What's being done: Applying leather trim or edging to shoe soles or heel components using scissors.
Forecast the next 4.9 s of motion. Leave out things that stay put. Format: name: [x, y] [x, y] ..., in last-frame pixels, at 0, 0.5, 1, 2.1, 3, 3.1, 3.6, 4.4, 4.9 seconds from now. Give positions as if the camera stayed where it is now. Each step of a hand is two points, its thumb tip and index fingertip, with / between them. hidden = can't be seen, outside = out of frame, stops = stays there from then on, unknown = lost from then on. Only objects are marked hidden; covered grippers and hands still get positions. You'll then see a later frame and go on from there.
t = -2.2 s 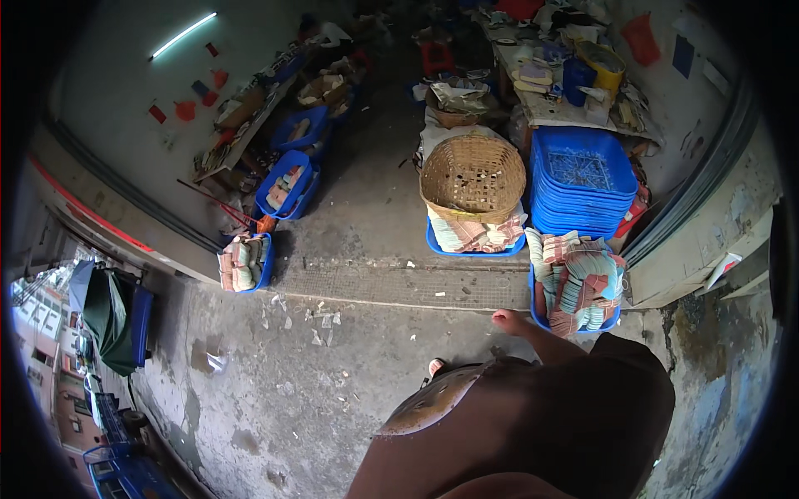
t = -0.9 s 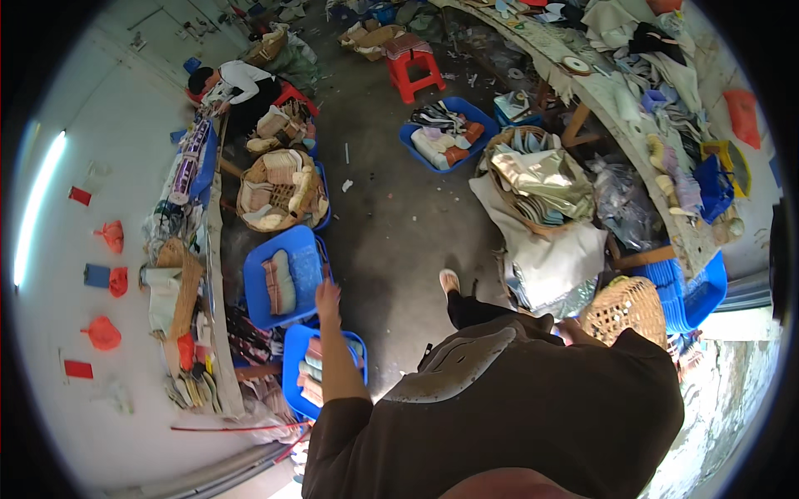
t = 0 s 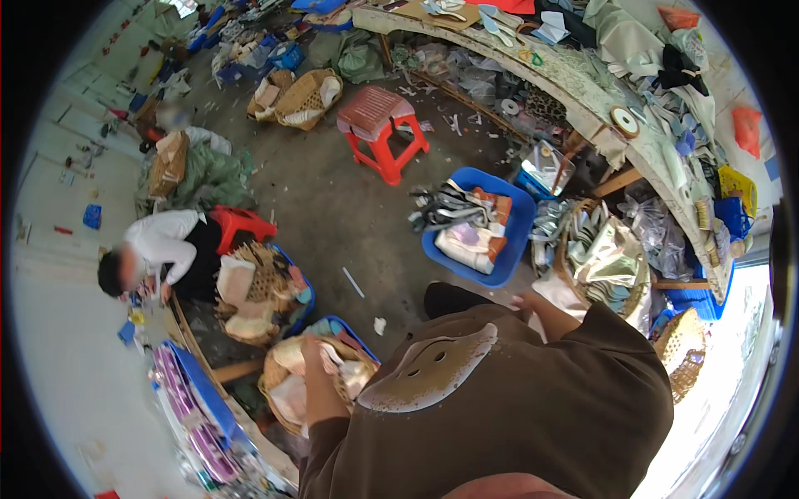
short brown leather strip: hidden hidden hidden hidden [537, 28] [528, 30] [474, 41] [497, 28] [492, 47]
left hand: [311, 326]/[316, 326] [327, 215]/[326, 222] [329, 169]/[325, 171] [349, 93]/[347, 96] [478, 46]/[479, 49] [480, 39]/[482, 45] [466, 40]/[463, 45] [488, 34]/[490, 33] [484, 32]/[488, 27]
right hand: [513, 303]/[515, 299] [453, 201]/[456, 204] [410, 163]/[419, 167] [421, 107]/[428, 115] [529, 40]/[533, 43] [521, 34]/[523, 38] [479, 41]/[472, 44] [491, 26]/[494, 27] [489, 31]/[490, 30]

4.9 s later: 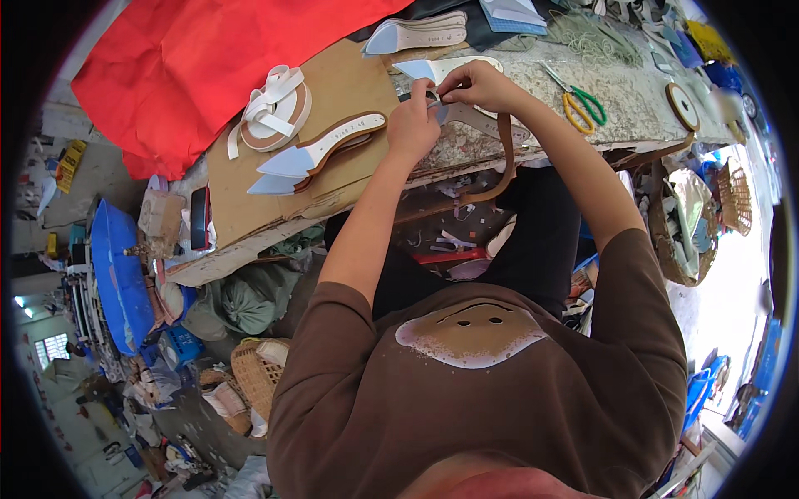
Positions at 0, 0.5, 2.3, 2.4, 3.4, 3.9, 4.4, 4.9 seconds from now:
white insole with blue pointed toe: [462, 114] [462, 120] [462, 119] [462, 119] [466, 186] [437, 195] [438, 199] [437, 212]
short brown leather strip: [506, 143] [507, 133] [510, 160] [511, 160] [512, 162] [448, 127] [397, 124] [398, 123]
left hand: [432, 110]/[429, 89] [438, 114]/[439, 111] [445, 113]/[455, 108] [448, 115]/[458, 109] [481, 189]/[463, 182] [432, 155]/[439, 163] [431, 147]/[430, 140] [432, 149]/[436, 162]
right hand: [446, 99]/[440, 94] [463, 98]/[467, 96] [480, 123]/[479, 115] [484, 123]/[485, 115] [533, 156]/[552, 176] [494, 153]/[494, 154] [437, 169]/[447, 164] [450, 211]/[457, 204]

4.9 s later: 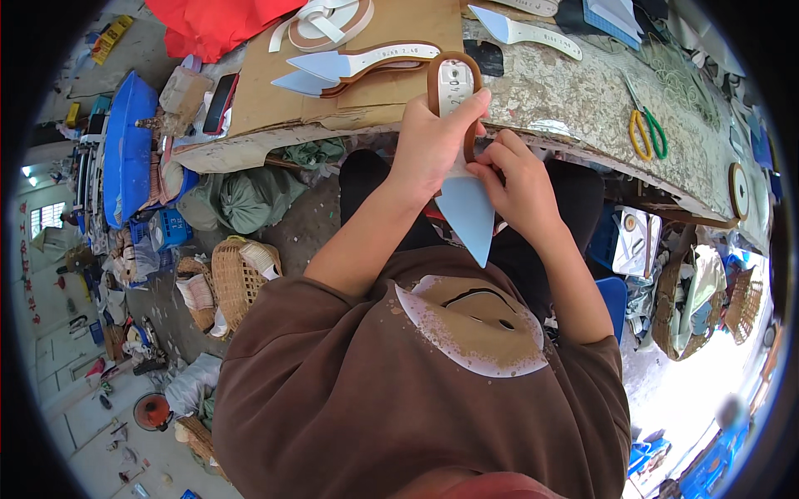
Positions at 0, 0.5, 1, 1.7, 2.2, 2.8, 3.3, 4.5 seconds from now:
green and yellow scissors: [643, 119] [643, 119] [643, 119] [643, 119] [643, 119] [639, 124] [487, 190] [642, 115]
white insole with blue pointed toe: [462, 160] [439, 131] [388, 148] [454, 119] [465, 129] [442, 109] [463, 193] [426, 152]
short brown leather strip: [454, 56] [381, 6] [227, 102] outside [454, 16] [352, 140] [494, 284] [409, 79]
left hand: [481, 94]/[480, 109] [475, 148]/[474, 127] [446, 141]/[433, 121] [460, 125]/[486, 128] [455, 124]/[469, 147] [448, 109]/[447, 89] [468, 166]/[465, 139] [424, 135]/[435, 133]
right hand: [476, 167]/[486, 163] [527, 133]/[511, 155] [496, 166]/[503, 198] [487, 151]/[500, 148] [504, 180]/[511, 170] [649, 138]/[654, 128] [468, 212]/[494, 155] [462, 173]/[471, 190]

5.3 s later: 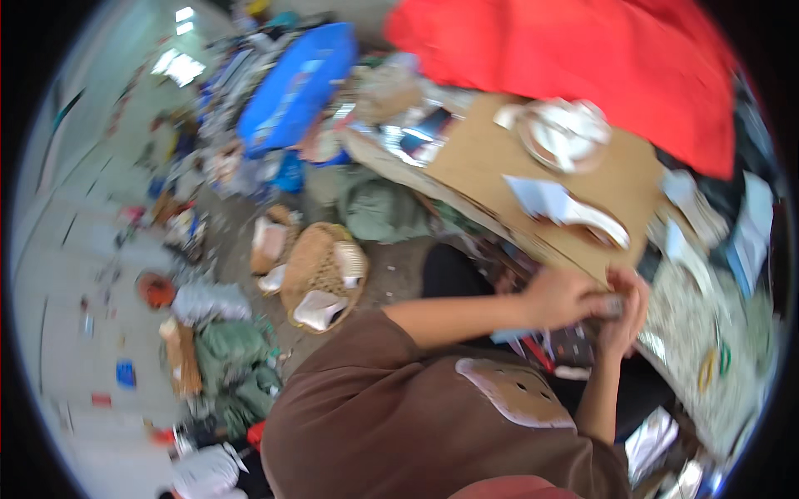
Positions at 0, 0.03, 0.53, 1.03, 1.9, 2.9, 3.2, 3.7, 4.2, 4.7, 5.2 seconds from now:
green and yellow scissors: [717, 356] [717, 356] [717, 356] [717, 356] [717, 356] [717, 356] [717, 356] [715, 347] [648, 395] [632, 389] [629, 388]
white insole with blue pointed toe: [568, 316] [572, 310] [572, 200] [575, 187] stops
short brown leather strip: [616, 231] [616, 230] [620, 214] hidden hidden hidden hidden hidden hidden hidden hidden
long brown leather strip: hidden hidden hidden hidden hidden [613, 460] [609, 407] [626, 414] [620, 387] [619, 379] [615, 380]
left hand: [610, 303]/[599, 292] [615, 299]/[605, 286] [557, 221]/[567, 189] [586, 225]/[602, 180] [599, 341]/[608, 335] [562, 414]/[552, 400] [566, 380]/[553, 388] [625, 348]/[633, 339] [638, 323]/[639, 315] [639, 344]/[636, 330] [627, 345]/[627, 331]
right hand: [633, 293]/[621, 280] [639, 291]/[636, 274] [661, 389]/[657, 383] [667, 392]/[664, 390] unknown

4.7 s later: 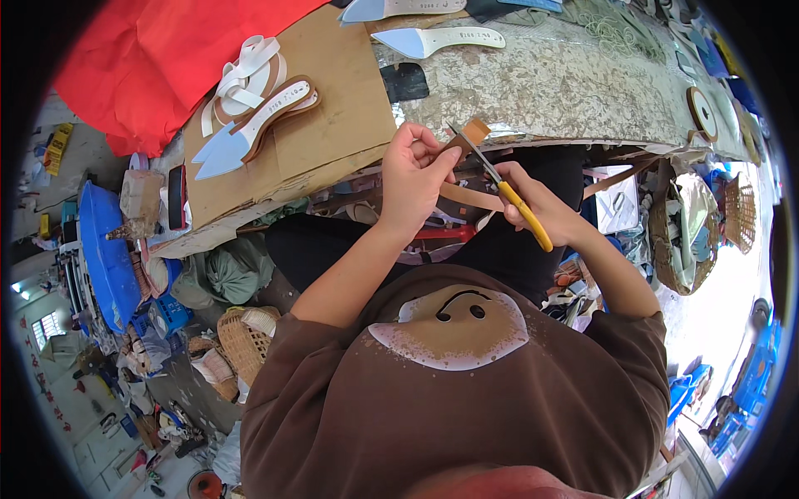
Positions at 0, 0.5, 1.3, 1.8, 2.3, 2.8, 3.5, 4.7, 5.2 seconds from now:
green and yellow scissors: [506, 190] [508, 191] [578, 62] stops
white insole with blue pointed toe: [437, 39] [437, 39] [432, 36] [414, 60] [452, 89] [458, 89] [466, 102] [488, 111] [496, 148]
long brown leather strip: [474, 198] [475, 202] [486, 136] [495, 112] [531, 106] [521, 111] [528, 117] [512, 108] [522, 138]
left hand: [457, 151]/[436, 145] [449, 164]/[433, 153] [400, 37]/[390, 32] [368, 68]/[363, 64] [424, 92]/[422, 86] [434, 83]/[428, 63] [443, 95]/[443, 94] [488, 105]/[497, 101] [504, 156]/[483, 136]
right hand: [495, 209]/[492, 175] [507, 203]/[509, 172] [498, 147]/[491, 133] [488, 129]/[499, 119] [501, 74]/[491, 89] [452, 75]/[447, 65] [471, 90]/[475, 90] [525, 118]/[535, 114] [536, 130]/[563, 146]

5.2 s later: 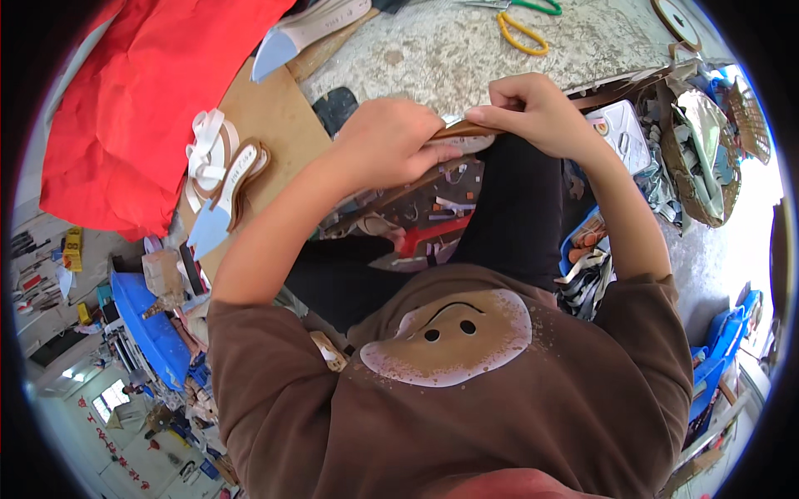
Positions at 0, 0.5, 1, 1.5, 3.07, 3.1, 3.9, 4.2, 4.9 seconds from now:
green and yellow scissors: [514, 15] [514, 15] [514, 15] [514, 15] [514, 15] [514, 15] [451, 222] [408, 240] [446, 53]
white insole with blue pointed toe: [443, 147] [288, 296] [333, 246] [371, 230] [344, 286] [338, 288] [286, 214] [365, 266] [362, 215]
long brown leather strip: [464, 128] [313, 209] [361, 179] [505, 164] [491, 216] [484, 217] [410, 218] [465, 210] [472, 212]
left hand: [451, 156]/[425, 140] [279, 276]/[286, 259] [291, 204]/[303, 187] [346, 171]/[359, 173] [343, 302]/[357, 300] [336, 304]/[351, 303] [298, 202]/[301, 195] [350, 229]/[333, 214] [369, 216]/[368, 203]
right hand: [475, 115]/[515, 120] [339, 224]/[341, 217] [317, 205]/[323, 193] [396, 214]/[406, 202] [485, 104]/[488, 96] [496, 76]/[499, 64] [441, 233]/[428, 175] [400, 263]/[402, 219] [418, 147]/[427, 143]

